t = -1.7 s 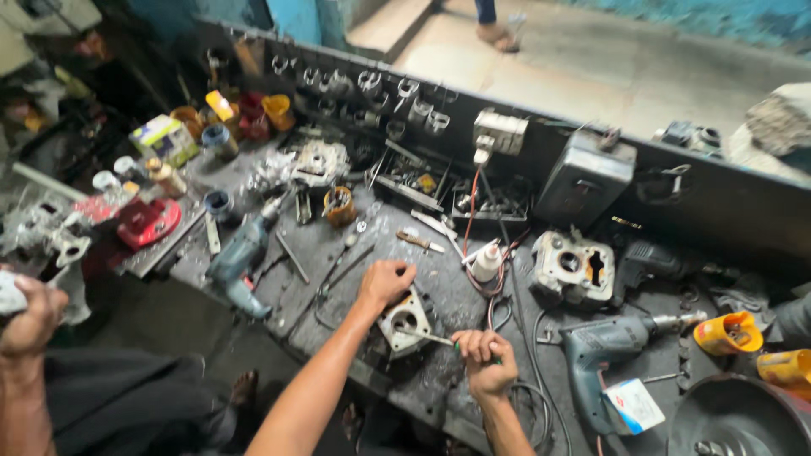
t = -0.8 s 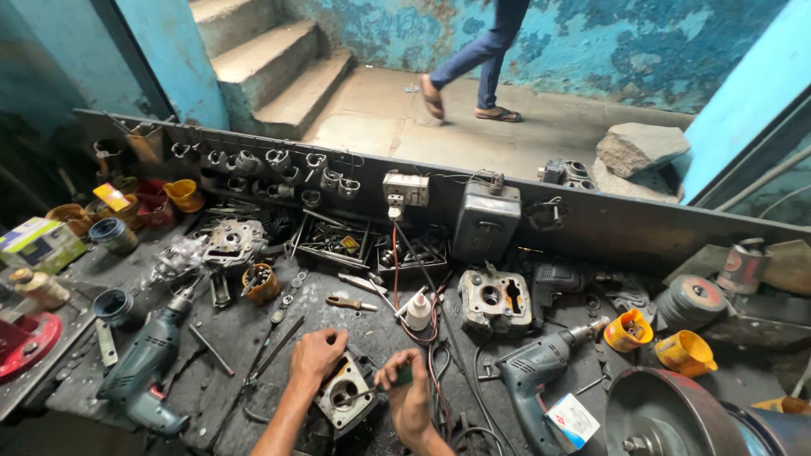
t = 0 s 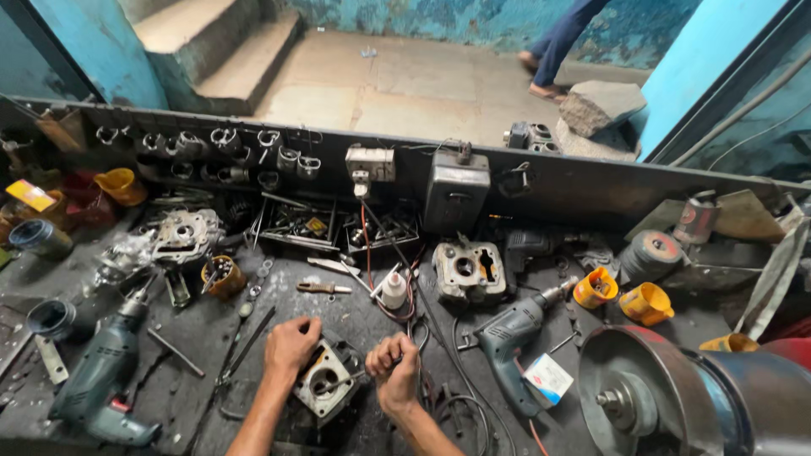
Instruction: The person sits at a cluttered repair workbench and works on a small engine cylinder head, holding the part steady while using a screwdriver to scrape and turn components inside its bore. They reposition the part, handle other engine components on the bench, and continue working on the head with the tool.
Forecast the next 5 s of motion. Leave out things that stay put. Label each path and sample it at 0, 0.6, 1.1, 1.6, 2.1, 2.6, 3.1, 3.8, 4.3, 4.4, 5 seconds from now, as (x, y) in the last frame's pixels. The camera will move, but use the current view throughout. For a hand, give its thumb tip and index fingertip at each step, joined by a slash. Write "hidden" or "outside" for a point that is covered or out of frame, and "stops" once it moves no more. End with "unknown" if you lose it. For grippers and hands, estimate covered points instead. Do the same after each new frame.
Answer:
green-handled screwdriver: (367, 371) (373, 369) (379, 374) (392, 364) (384, 371) (392, 366) (376, 375) (378, 377) (386, 386) (379, 385) (376, 402)
right hand: (413, 330)/(405, 349) (419, 332)/(405, 352) (428, 336)/(424, 363) (440, 335)/(433, 359) (438, 339)/(431, 362) (439, 338)/(433, 359) (432, 342)/(426, 363) (433, 348)/(427, 369) (436, 357)/(429, 379) (435, 363)/(427, 384) (433, 384)/(425, 402)

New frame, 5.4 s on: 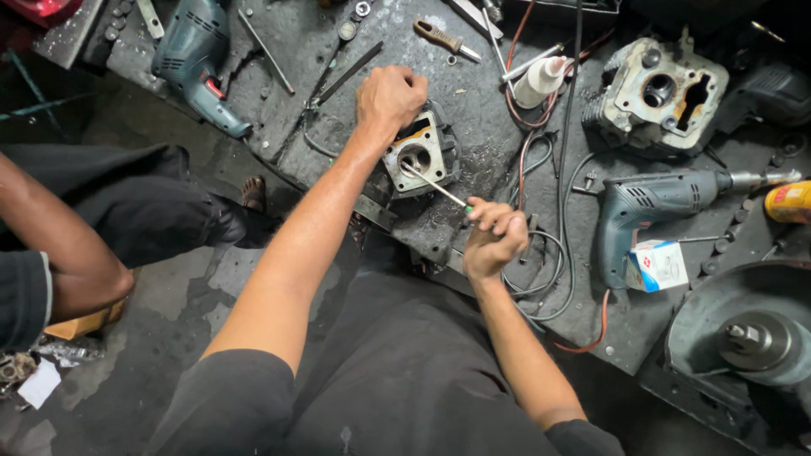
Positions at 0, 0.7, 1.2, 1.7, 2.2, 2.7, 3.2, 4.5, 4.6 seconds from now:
green-handled screwdriver: (456, 200) (435, 284) (532, 255) (499, 266) (474, 221) (439, 208) (442, 212) (449, 205) (448, 202)
right hand: (521, 219)/(501, 229) (495, 218)/(480, 218) (611, 252)/(602, 246) (503, 274)/(517, 272) (488, 249)/(492, 227) (446, 226)/(448, 210) (442, 227)/(445, 211) (451, 218)/(453, 205) (452, 215)/(455, 205)

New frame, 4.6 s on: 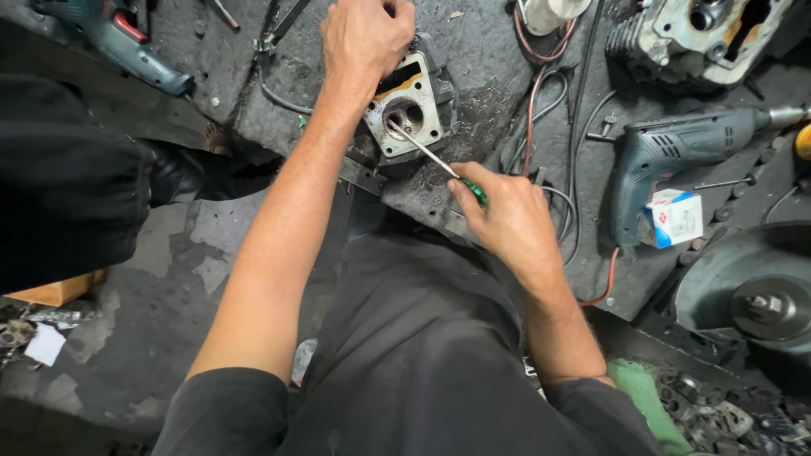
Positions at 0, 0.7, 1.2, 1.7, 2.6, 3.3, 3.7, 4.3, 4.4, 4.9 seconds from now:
green-handled screwdriver: (446, 167) (442, 178) (436, 181) (428, 175) (393, 191) (399, 166) (402, 160) (375, 134) (332, 150) (332, 85)
left hand: (402, 2)/(393, 12) outside/(388, 3) (420, 7)/(400, 15) (423, 54)/(433, 13) (424, 46)/(424, 35) (435, 43)/(435, 31) (439, 40)/(437, 27) (442, 42)/(437, 31) (440, 44)/(435, 33) (439, 45)/(430, 31)
right hand: (452, 183)/(454, 169) (448, 192)/(446, 177) (438, 202)/(444, 195) (424, 193)/(430, 192) (375, 216)/(400, 196) (374, 204)/(407, 168) (364, 199)/(384, 159) (325, 121)/(346, 131) (299, 129)/(323, 138) (283, 77)/(316, 75)

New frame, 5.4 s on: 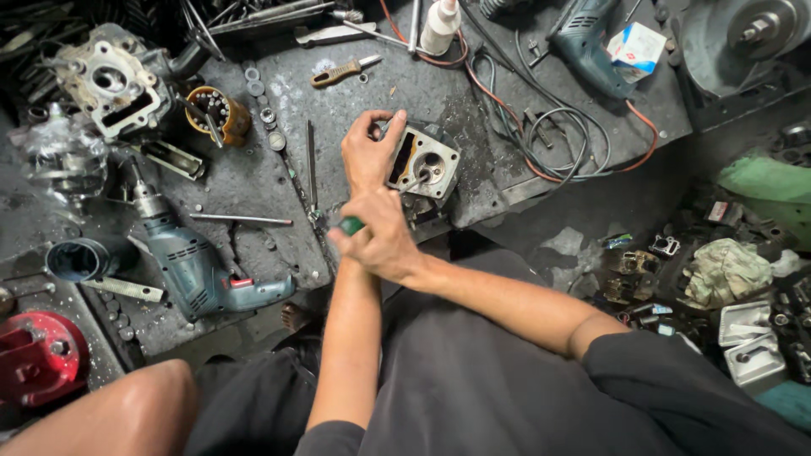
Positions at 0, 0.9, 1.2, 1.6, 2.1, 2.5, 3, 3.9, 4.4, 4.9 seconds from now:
small finned engine cylinder head: (426, 166) (424, 164) (420, 165) (412, 164) (408, 164) (408, 164) (408, 164) (419, 109) (419, 118) (426, 109)
green-handled screwdriver: (376, 208) (428, 189) (443, 183) (472, 147) (624, 90) (516, 162) (426, 205) (464, 80) (592, 68) (534, 87)
left hand: (401, 116)/(386, 118) (400, 117)/(386, 123) (396, 120)/(383, 127) (365, 118)/(358, 123) (387, 219)/(389, 225) (393, 217)/(391, 222) (404, 216)/(403, 222) (448, 108)/(409, 63) (464, 148)/(410, 65) (475, 104)/(388, 83)
right hand: (345, 206)/(356, 193) (415, 212)/(418, 208) (435, 195)/(437, 195) (467, 168)/(466, 163) (611, 89)/(616, 90) (511, 172)/(512, 171) (419, 218)/(432, 224) (448, 79)/(456, 96) (650, 57)/(608, 80) (595, 131)/(559, 135)

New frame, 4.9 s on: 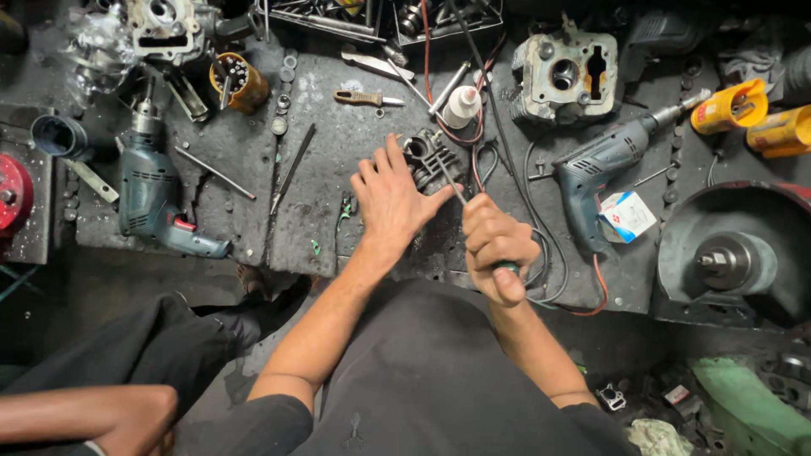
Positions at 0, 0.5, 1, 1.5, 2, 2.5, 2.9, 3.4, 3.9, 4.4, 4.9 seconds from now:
green-handled screwdriver: (471, 212) (454, 215) (455, 216) (457, 208) (467, 202) (465, 201) (460, 188) (460, 196) (463, 189) stops
left hand: (454, 191)/(386, 135) (444, 204)/(450, 172) (452, 225)/(482, 193) (479, 220)/(483, 199) (501, 207)/(474, 204) (499, 187)/(469, 206) (490, 201)/(478, 196) (492, 208)/(478, 198) (503, 177)/(471, 190) (497, 186)/(474, 191) (488, 197)/(477, 186)
right hand: (493, 278)/(478, 262) (469, 270)/(462, 262) (479, 265)/(471, 263) (496, 252)/(494, 235) (504, 241)/(510, 205) (602, 236)/(684, 150) (486, 199)/(498, 166) (502, 198)/(506, 186) (589, 180)/(613, 131) (560, 165)/(588, 88) (493, 188)/(498, 171)

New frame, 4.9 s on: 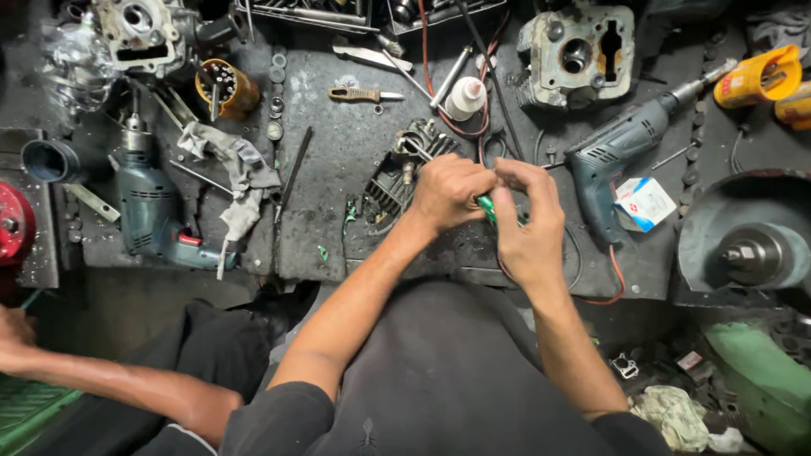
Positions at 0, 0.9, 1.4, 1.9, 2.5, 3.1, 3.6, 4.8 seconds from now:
small finned engine cylinder head: (409, 170) (421, 171) (442, 213) (451, 226) (441, 224) (438, 230) stops
green-handled screwdriver: (466, 190) (478, 189) (510, 227) (546, 275) (502, 237) (508, 240) (486, 231) (474, 221)
left hand: (497, 196)/(485, 186) (443, 207)/(374, 144) (442, 222)/(394, 172) (446, 257)/(412, 202) (442, 248)/(400, 200) (439, 260)/(405, 209) (435, 260)/(398, 210) (447, 246)/(392, 203)
right hand: (503, 192)/(508, 173) (510, 222)/(530, 201) (558, 265)/(576, 234) (661, 354)/(618, 319) (538, 265)/(527, 270) (498, 265)/(530, 270) (530, 256)/(526, 265) (541, 253)/(526, 258)

